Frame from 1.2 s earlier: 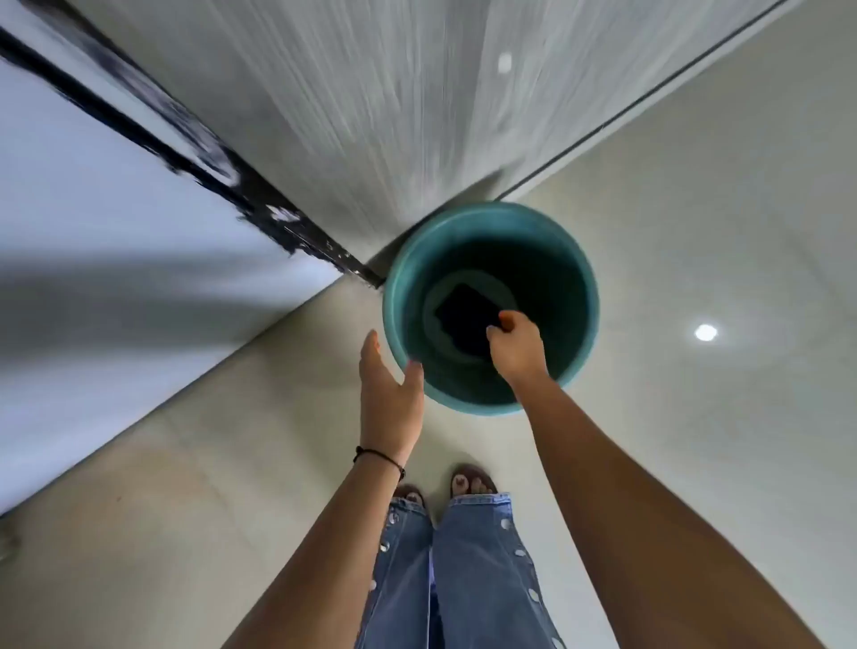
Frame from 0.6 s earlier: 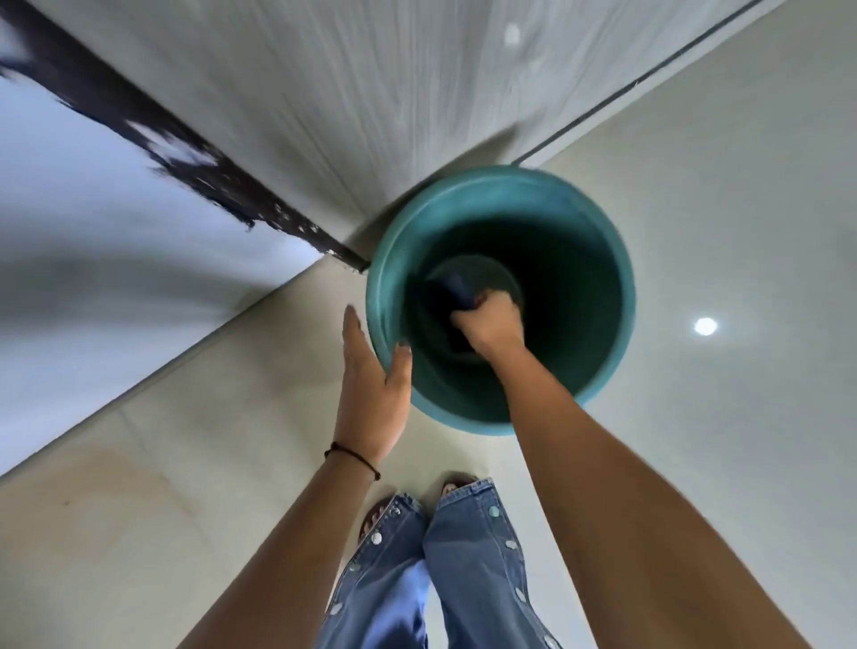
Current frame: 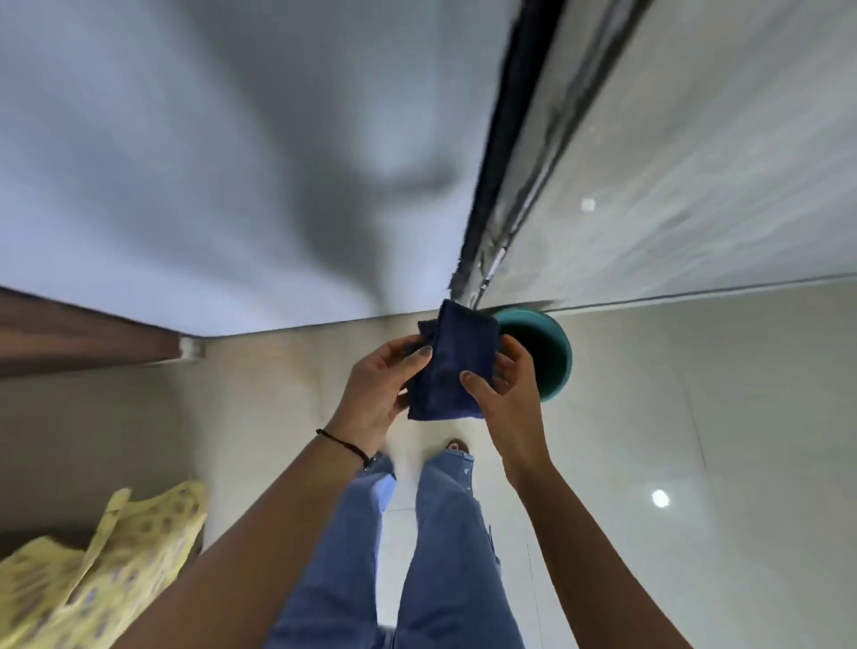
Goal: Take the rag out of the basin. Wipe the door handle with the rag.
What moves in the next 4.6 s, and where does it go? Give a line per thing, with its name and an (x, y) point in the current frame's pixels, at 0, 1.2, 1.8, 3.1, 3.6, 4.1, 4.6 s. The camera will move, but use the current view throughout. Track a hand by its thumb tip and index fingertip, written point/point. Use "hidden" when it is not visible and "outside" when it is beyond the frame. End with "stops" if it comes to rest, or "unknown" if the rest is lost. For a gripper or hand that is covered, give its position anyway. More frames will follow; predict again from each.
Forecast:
dark blue rag: (453, 361) outside outside outside outside outside outside
left hand: (428, 357)/(431, 347) outside outside unknown
right hand: (463, 375)/(491, 334) outside outside outside outside outside outside

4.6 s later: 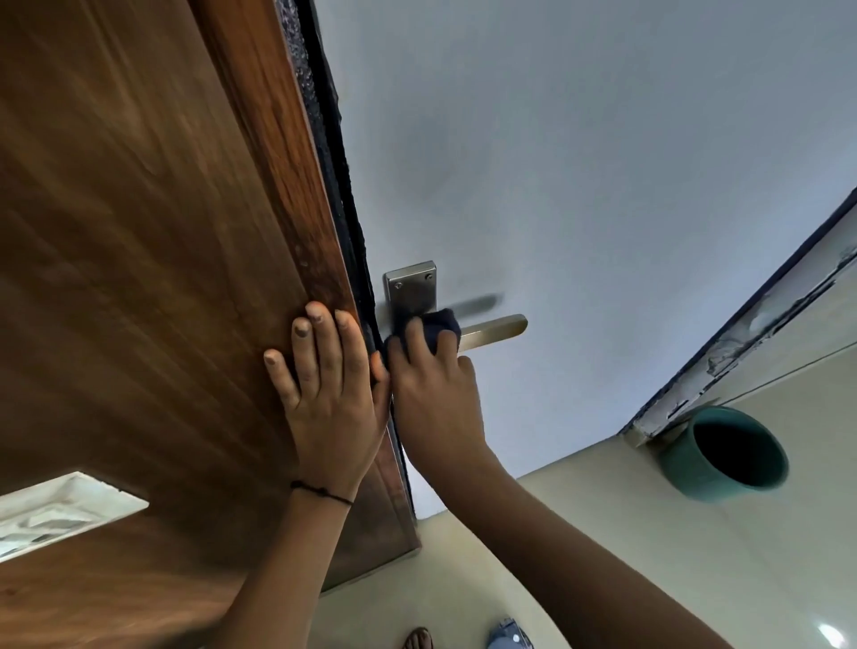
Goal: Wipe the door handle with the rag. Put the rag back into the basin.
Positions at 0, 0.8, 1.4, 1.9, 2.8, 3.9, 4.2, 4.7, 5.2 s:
dark blue rag: (428, 331) (436, 348) (521, 329) (509, 351) (407, 380) outside outside (845, 425) (711, 463)
left hand: (370, 348)/(335, 313) (381, 358)/(341, 318) (379, 357)/(342, 316) (379, 356)/(342, 317) (379, 359)/(337, 316) outside outside (827, 422)/(827, 416) (698, 460)/(699, 459)
right hand: (402, 379)/(403, 352) (450, 359)/(458, 326) (520, 336)/(514, 302) (506, 344)/(500, 326) (405, 364)/(419, 350) outside outside outside (729, 469)/(723, 470)

